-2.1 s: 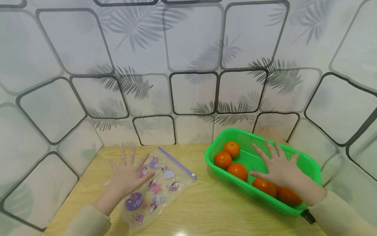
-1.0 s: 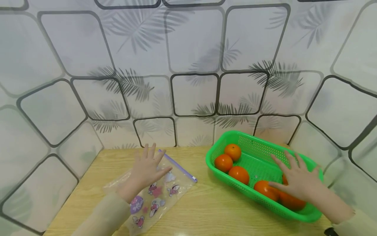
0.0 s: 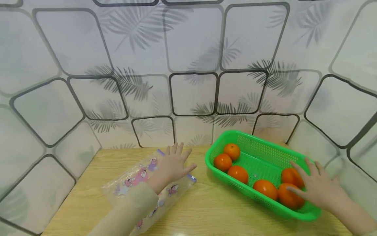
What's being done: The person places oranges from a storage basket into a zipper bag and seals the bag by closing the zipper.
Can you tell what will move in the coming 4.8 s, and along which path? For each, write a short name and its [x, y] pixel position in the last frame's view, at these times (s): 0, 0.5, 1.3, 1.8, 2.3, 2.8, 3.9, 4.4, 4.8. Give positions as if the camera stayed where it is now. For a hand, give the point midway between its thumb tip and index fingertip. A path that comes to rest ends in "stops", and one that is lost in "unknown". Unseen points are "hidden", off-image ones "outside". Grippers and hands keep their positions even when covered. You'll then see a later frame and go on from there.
green plastic basket: [260, 172] [260, 172] [261, 169] [263, 169] [264, 173] [266, 174] [268, 171] stops
left hand: [194, 157] [204, 159] [210, 160] [210, 159] [209, 158] [213, 159] [220, 157] [222, 155] [224, 154]
right hand: [287, 171] [297, 175] [308, 182] [311, 186] [310, 197] [313, 206] [307, 212] [300, 214] [296, 215]

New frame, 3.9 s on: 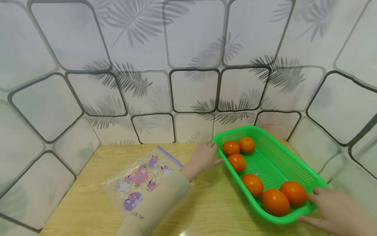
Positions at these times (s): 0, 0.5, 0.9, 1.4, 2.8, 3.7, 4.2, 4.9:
left hand: [219, 155] [222, 153] [224, 152] [224, 152] [208, 161] unknown
right hand: [303, 213] [296, 215] [292, 216] [288, 214] [261, 177] [235, 164] [218, 158] [199, 156]

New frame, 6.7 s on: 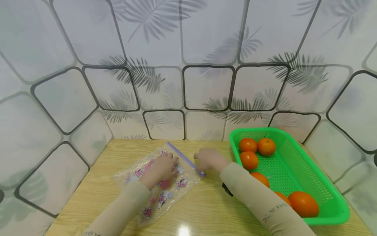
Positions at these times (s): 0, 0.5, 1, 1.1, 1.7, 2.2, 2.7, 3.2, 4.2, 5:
clear zipper bag with purple cartoon print: [160, 182] [160, 181] [158, 180] [158, 179] [160, 179] [160, 179] [161, 180] [164, 179] [170, 175] [172, 174]
left hand: [178, 166] [178, 169] [179, 170] [179, 170] [182, 161] [184, 155] [183, 155] [185, 153] [190, 149] [191, 150]
right hand: [196, 165] [196, 169] [194, 171] [194, 171] [194, 169] [192, 165] [192, 165] [192, 159] [198, 150] [201, 151]

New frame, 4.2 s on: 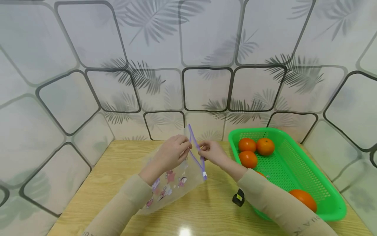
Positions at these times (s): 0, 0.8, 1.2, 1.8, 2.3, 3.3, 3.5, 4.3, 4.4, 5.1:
clear zipper bag with purple cartoon print: [171, 174] [173, 173] [173, 172] [176, 171] [180, 171] [184, 168] [184, 168] [177, 169] stops
left hand: [190, 149] [191, 150] [191, 150] [188, 151] [184, 151] [182, 149] [183, 149] [187, 150] stops
right hand: [198, 150] [201, 150] [202, 151] [206, 152] [211, 151] [217, 151] [218, 152] [219, 153] [220, 153] [228, 152]

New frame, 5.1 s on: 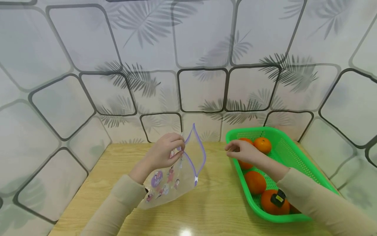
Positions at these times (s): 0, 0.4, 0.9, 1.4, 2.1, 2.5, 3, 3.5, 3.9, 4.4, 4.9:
right hand: [225, 153] [231, 153] [238, 152] [244, 150] [251, 147] [252, 147] [256, 148] [258, 146] stops

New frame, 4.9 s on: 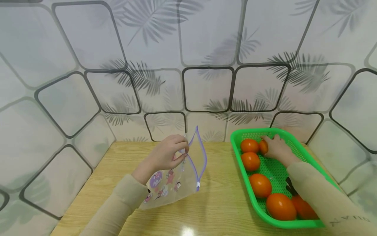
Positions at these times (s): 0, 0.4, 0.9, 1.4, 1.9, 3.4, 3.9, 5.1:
orange: [267, 147] [268, 146] [267, 147] [267, 147] [268, 148] [262, 147] [259, 147] [251, 148]
right hand: [263, 145] [263, 146] [263, 146] [263, 147] [264, 148] [259, 149] [256, 149] [248, 149]

